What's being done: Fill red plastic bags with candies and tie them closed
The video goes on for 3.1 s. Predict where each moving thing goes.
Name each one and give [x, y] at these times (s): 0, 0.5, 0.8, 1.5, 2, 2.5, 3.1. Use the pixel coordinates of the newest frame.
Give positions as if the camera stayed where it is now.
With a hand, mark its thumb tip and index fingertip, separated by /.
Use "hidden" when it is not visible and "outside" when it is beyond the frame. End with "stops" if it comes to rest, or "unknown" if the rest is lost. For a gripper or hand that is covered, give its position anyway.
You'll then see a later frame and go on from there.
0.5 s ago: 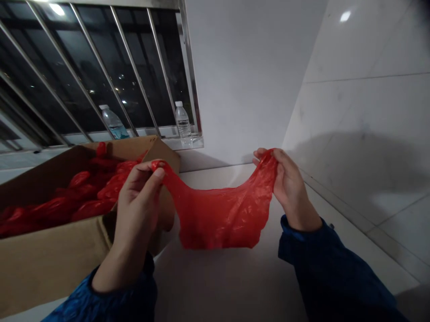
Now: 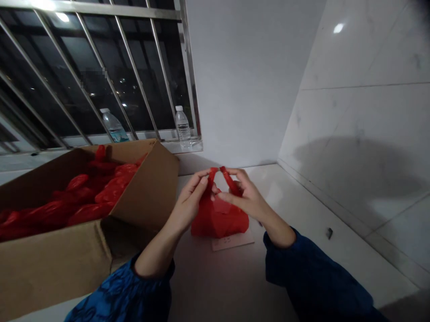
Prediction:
red plastic bag of candies: [219, 215] [219, 222] [217, 216] [218, 217] [216, 215] [218, 223] [220, 228]
left hand: [206, 179]/[213, 171] [220, 195]/[229, 190] [215, 194]/[210, 185] [219, 196]/[223, 188] [197, 185]/[199, 180] [197, 193]/[193, 182] [218, 221]/[216, 206]
right hand: [221, 193]/[224, 172] [213, 192]/[210, 187] [226, 177]/[221, 186] [225, 195]/[221, 197] [242, 214]/[240, 218] [250, 212]/[243, 204] [222, 218]/[219, 204]

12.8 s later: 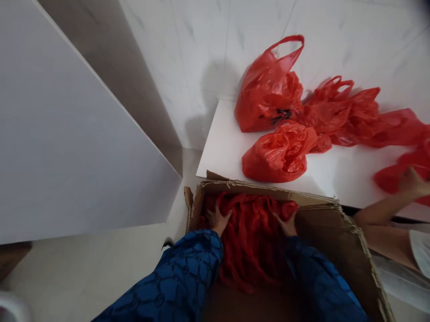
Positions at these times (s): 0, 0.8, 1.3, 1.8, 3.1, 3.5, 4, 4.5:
bunch of red plastic bags: [227, 219] [233, 219] [166, 301] outside outside outside outside outside
bunch of red plastic bags: [277, 224] [285, 224] [289, 283] outside outside outside outside outside
left hand: [231, 211]/[216, 202] [227, 203]/[222, 200] [153, 291]/[162, 251] outside outside outside outside outside
right hand: [275, 214]/[297, 212] [284, 219]/[287, 213] [287, 270]/[281, 243] outside outside outside outside outside

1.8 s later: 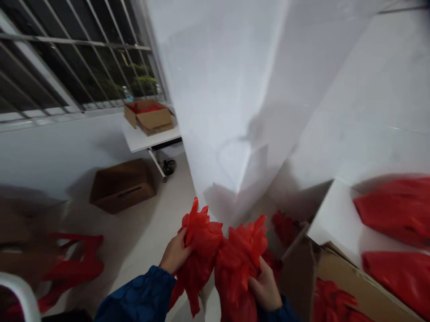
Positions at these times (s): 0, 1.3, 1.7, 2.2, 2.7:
bunch of red plastic bags: [198, 250] [158, 127] [176, 111] [180, 109] [182, 106]
bunch of red plastic bags: [240, 267] [174, 129] [189, 118] [192, 109] [191, 104]
left hand: [193, 243]/[195, 236] [156, 124]/[158, 123] [176, 108]/[177, 108] [180, 107]/[179, 108] [181, 107]/[181, 107]
right hand: [245, 275]/[242, 251] [175, 128]/[178, 127] [190, 118]/[196, 115] [193, 108]/[195, 106] [194, 107]/[196, 106]

